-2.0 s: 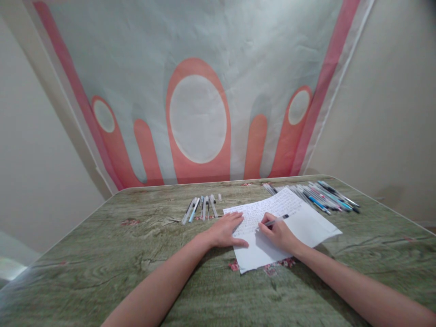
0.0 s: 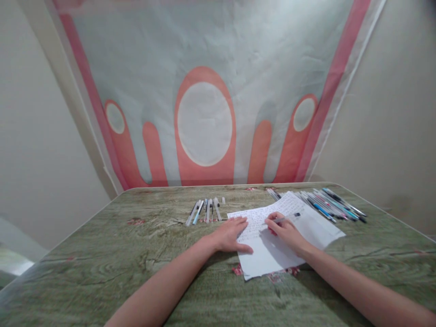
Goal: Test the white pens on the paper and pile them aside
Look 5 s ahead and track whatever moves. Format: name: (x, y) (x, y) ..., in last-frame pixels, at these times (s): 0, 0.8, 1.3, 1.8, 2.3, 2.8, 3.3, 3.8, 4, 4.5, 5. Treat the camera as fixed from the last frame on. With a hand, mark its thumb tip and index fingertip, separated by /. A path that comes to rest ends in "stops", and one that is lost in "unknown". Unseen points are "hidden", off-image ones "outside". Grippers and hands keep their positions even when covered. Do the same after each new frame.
sheet of paper with handwriting: (283, 236) (276, 256) (273, 259) (297, 255) stops
white pen with black end: (283, 219) (260, 187) (256, 180) (264, 191) (272, 203) (272, 202) (263, 210) stops
left hand: (252, 255)/(252, 224) (265, 279)/(263, 239) (265, 278)/(263, 238) (257, 258)/(261, 236) (220, 201)/(220, 201) (222, 201)/(220, 202) (236, 197)/(237, 203) (239, 206)/(242, 208) stops
right hand: (268, 220)/(268, 224) (252, 187)/(252, 189) (248, 176)/(245, 175) unknown

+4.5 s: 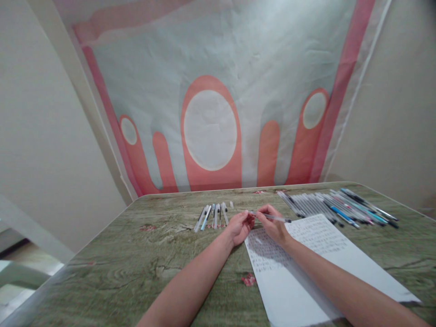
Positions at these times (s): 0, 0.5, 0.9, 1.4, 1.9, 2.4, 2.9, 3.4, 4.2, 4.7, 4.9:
white pen with black end: (272, 217) (272, 217) (279, 214) (271, 213) (262, 222) (259, 218) (259, 218) (273, 200) (266, 197) hidden hidden
translucent pen cap: (231, 204) (231, 204) (234, 204) (237, 204) (241, 204) (245, 207) (247, 207) (269, 192) hidden hidden hidden
left hand: (248, 211)/(250, 214) (249, 212)/(249, 215) (246, 208)/(246, 205) (236, 205)/(238, 202) (241, 202)/(240, 203) (245, 203)/(244, 204) (245, 204)/(246, 205) (276, 258)/(268, 233) (273, 276)/(267, 241) (231, 247)/(228, 240) (222, 225)/(218, 224)
right hand: (259, 213)/(260, 216) (259, 213)/(260, 217) (267, 205)/(264, 207) (264, 206)/(258, 204) (254, 219)/(252, 218) (255, 217)/(252, 216) (254, 217)/(252, 218) (268, 200)/(268, 196) (259, 206)/(258, 203) (225, 218)/(226, 216) (227, 218)/(226, 216)

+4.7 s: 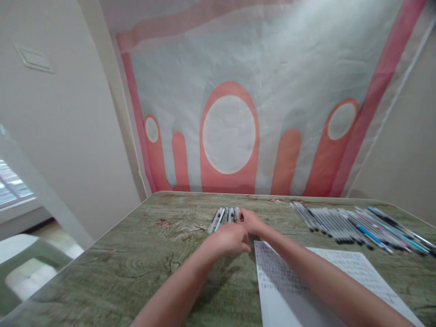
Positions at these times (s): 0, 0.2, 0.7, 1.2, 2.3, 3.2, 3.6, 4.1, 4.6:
white pen with black end: (238, 215) (238, 217) (245, 209) (263, 202) (252, 206) (227, 206) (222, 208) (228, 209) (228, 209)
thin black pen refill: hidden hidden hidden (240, 213) hidden (244, 218) (250, 209) (243, 212) (241, 212)
left hand: (249, 253)/(246, 245) (238, 229)/(235, 227) (238, 225)/(236, 222) (237, 224)/(234, 224) (247, 213)/(243, 213) (228, 207)/(233, 205) (228, 206)/(233, 205) (236, 208)/(244, 206) (237, 209)/(237, 211)
right hand: (240, 222)/(241, 220) (242, 223)/(241, 220) (248, 216)/(248, 213) (260, 203)/(259, 204) (250, 208)/(250, 210) (243, 218)/(243, 219) (248, 211)/(243, 209) (246, 215)/(242, 211) (249, 213)/(246, 212)

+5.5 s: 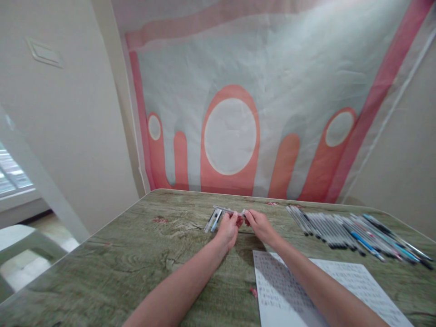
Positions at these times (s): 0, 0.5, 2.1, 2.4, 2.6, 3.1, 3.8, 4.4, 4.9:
sheet of paper with handwriting: (319, 292) (319, 292) (319, 292) (319, 292) (319, 292) (359, 313) (301, 254) (326, 289) (326, 289)
white pen with black end: (228, 211) (229, 213) (235, 212) (258, 228) (272, 218) (286, 219) (309, 241) (306, 244) (306, 245)
left hand: (239, 212)/(237, 213) (239, 212)/(238, 214) (240, 212)/(240, 213) (260, 225)/(262, 229) (278, 262)/(275, 243) (280, 287)/(271, 261) (255, 234)/(253, 227) (275, 268)/(264, 240) (276, 268)/(264, 241)
right hand: (247, 212)/(247, 223) (246, 213)/(246, 221) (251, 210)/(249, 223) (254, 225)/(247, 222) (265, 215)/(260, 216) (277, 214)/(273, 214) (291, 240)/(290, 243) (290, 244)/(295, 251) (289, 245)/(294, 251)

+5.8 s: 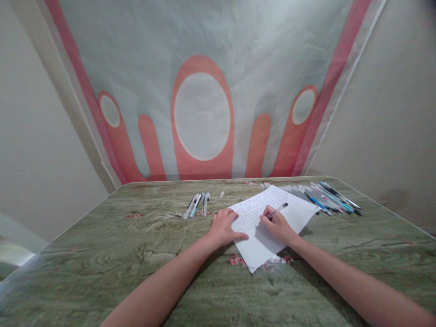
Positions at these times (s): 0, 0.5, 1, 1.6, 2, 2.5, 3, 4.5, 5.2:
white pen with black end: (275, 212) (272, 194) (270, 197) (268, 200) (258, 197) (256, 199) (254, 200) (252, 194) (245, 197)
left hand: (248, 240)/(241, 217) (251, 257)/(251, 228) (217, 203)/(218, 201) (226, 197)/(225, 197) (238, 202)/(234, 202) (235, 199)/(233, 198) (236, 200)/(234, 198) (222, 191)/(225, 191) (229, 192)/(228, 192)
right hand: (262, 217)/(266, 220) (268, 184)/(270, 191) (262, 192)/(260, 194) (258, 193)/(257, 196) (255, 197)/(252, 196) (253, 197)/(250, 198) (252, 198)/(248, 199) (260, 191)/(252, 193) (254, 196)/(250, 195)

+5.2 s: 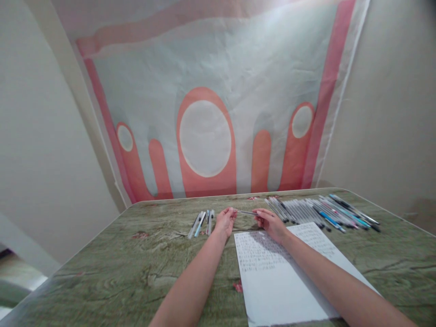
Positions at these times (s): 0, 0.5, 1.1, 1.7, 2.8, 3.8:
white pen with black end: (249, 213) (249, 213) (253, 215) (252, 213) (272, 207) hidden
left hand: (234, 208)/(233, 209) (234, 209)/(233, 209) (236, 208)/(235, 209) (246, 214)/(241, 208) (229, 238)/(231, 232) (214, 232)/(213, 228)
right hand: (258, 213)/(254, 212) (258, 213)/(254, 212) (255, 215)/(249, 215) (255, 214)/(251, 213) (269, 214)/(272, 215) (257, 218)/(257, 217)

